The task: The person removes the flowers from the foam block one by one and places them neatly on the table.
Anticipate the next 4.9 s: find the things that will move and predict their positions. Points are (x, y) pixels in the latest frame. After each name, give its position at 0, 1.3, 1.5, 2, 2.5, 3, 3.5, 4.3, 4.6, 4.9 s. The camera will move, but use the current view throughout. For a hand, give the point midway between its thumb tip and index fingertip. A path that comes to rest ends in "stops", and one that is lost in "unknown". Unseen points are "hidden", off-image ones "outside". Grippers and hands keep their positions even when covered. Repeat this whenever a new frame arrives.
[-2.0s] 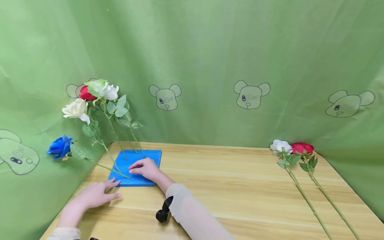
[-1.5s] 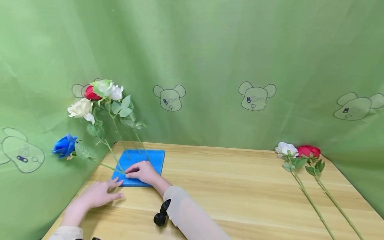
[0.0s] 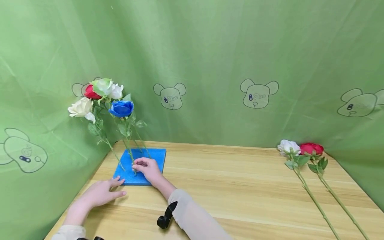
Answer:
blue artificial rose: (126, 131) (167, 139) (172, 141) (188, 144) (203, 148) (219, 154) (234, 159) (269, 162) (276, 164) (277, 166)
right hand: (143, 164) (161, 175) (167, 176) (186, 180) (203, 186) (221, 193) (241, 197) (279, 198) (291, 198) (294, 197)

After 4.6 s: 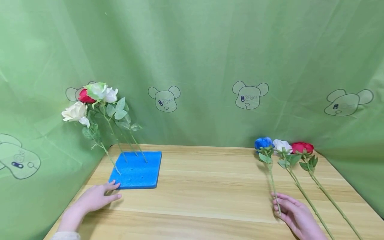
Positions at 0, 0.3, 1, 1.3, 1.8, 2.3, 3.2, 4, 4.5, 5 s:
right hand: (283, 195) (287, 194) (291, 191) (294, 190) (298, 191) (299, 190) (262, 169) (219, 174) (193, 178) (172, 179)

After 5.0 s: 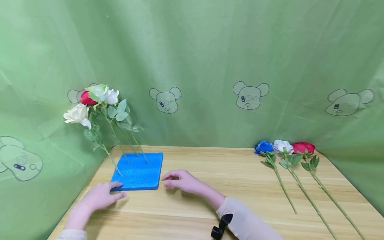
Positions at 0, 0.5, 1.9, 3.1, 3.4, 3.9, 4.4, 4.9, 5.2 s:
white artificial rose with large leaves: (127, 123) (127, 123) (127, 123) (128, 123) (128, 124) (129, 122) (131, 122) (136, 120) (139, 119)
right hand: (173, 180) (160, 177) (154, 157) (155, 156) (155, 156) (156, 156) stops

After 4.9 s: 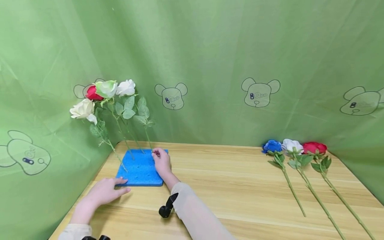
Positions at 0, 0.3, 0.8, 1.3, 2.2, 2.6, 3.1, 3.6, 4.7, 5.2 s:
white artificial rose with large leaves: (142, 117) (145, 116) (153, 114) (171, 115) (184, 120) (184, 123) (186, 128) (189, 134) (204, 142) (214, 146)
right hand: (162, 152) (163, 151) (165, 150) (169, 151) (173, 157) (173, 160) (175, 168) (179, 175) (199, 186) (209, 191)

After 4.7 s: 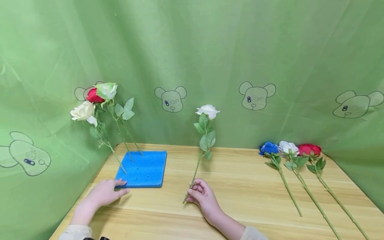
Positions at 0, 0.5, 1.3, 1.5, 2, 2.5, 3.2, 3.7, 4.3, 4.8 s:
white artificial rose with large leaves: (203, 143) (213, 147) (225, 153) (230, 155) (239, 159) (247, 163) (255, 167) (261, 170) (264, 171) (266, 171)
right hand: (198, 187) (208, 191) (223, 196) (228, 197) (239, 199) (250, 201) (265, 204) (273, 205) (282, 205) (287, 205)

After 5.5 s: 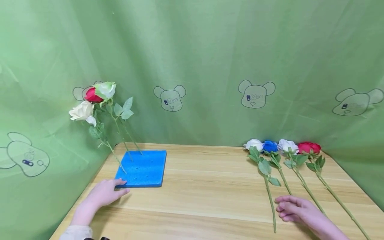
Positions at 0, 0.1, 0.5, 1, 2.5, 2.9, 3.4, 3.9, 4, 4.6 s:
right hand: (284, 202) (284, 201) (277, 192) (255, 183) (190, 183) (175, 181) (160, 178) (153, 173) (151, 172) (144, 166)

